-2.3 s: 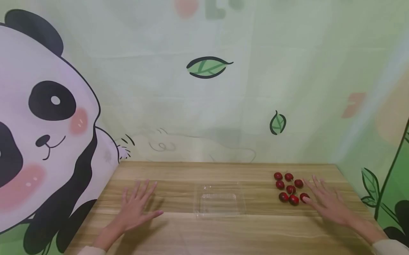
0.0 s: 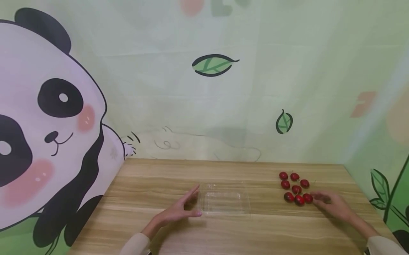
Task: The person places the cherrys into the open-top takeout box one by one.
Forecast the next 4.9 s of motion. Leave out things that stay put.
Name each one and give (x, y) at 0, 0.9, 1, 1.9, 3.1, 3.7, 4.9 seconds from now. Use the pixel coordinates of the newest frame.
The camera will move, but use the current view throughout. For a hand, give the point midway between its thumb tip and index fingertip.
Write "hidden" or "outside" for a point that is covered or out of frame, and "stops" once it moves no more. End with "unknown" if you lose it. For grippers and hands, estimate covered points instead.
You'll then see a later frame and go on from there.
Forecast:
red cherry: (308, 198) (308, 198) (308, 198) (307, 199) (303, 196) (285, 191) (247, 179)
right hand: (301, 192) (299, 191) (299, 191) (301, 196) (298, 192) (282, 187) (247, 176)

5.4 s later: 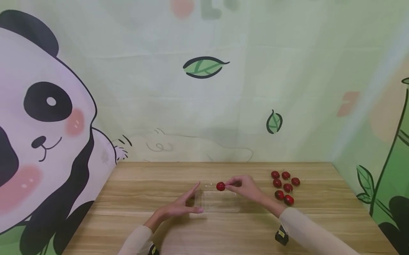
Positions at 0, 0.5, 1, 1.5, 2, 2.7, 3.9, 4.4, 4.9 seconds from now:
red cherry: (220, 186) (214, 189) (208, 190) (207, 194) stops
right hand: (222, 182) (215, 184) (210, 186) (208, 185) (218, 179) (260, 176) (290, 175) (290, 178) (290, 179)

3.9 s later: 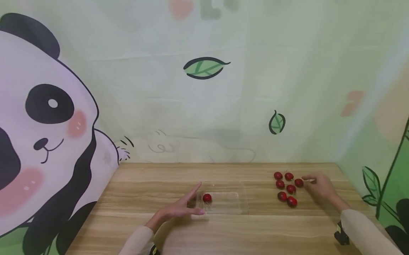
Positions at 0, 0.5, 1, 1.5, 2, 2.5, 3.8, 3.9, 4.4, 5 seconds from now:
red cherry: (299, 183) (299, 182) (299, 182) (301, 182) (298, 180) (288, 179) (230, 189) (228, 189) (215, 194) (210, 201)
right hand: (293, 177) (293, 180) (293, 181) (296, 181) (293, 180) (277, 180) (232, 186) (230, 186) (218, 190) (213, 197)

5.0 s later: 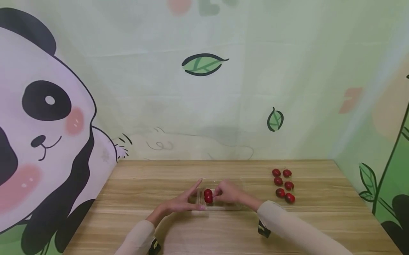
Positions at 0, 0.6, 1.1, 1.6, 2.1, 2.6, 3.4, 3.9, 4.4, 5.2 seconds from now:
right hand: (211, 194) (209, 194) (209, 190) (221, 183) (247, 176) (276, 181) (285, 188) (285, 191) stops

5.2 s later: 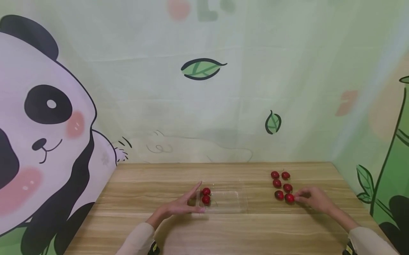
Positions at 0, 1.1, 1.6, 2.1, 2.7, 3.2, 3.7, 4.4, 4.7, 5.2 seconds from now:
red cherry: (289, 198) (268, 193) (247, 191) (227, 193) (212, 201) (207, 206) stops
right hand: (285, 193) (265, 189) (247, 186) (228, 187) (214, 194) (210, 200) (209, 200) (240, 184) (256, 187) (268, 197)

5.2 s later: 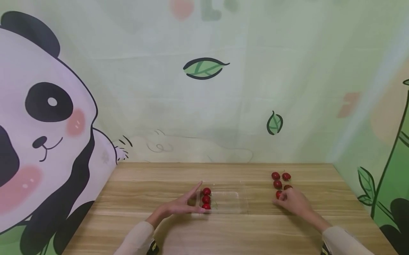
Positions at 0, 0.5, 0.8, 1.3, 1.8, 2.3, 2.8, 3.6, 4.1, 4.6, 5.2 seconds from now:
red cherry: (279, 195) (280, 194) (281, 195) (281, 196) (277, 194) (260, 187) (236, 188) (218, 205) stops
right hand: (268, 198) (275, 194) (277, 195) (278, 195) (274, 193) (258, 185) (237, 186) (220, 200) (217, 201) (224, 190) (266, 172)

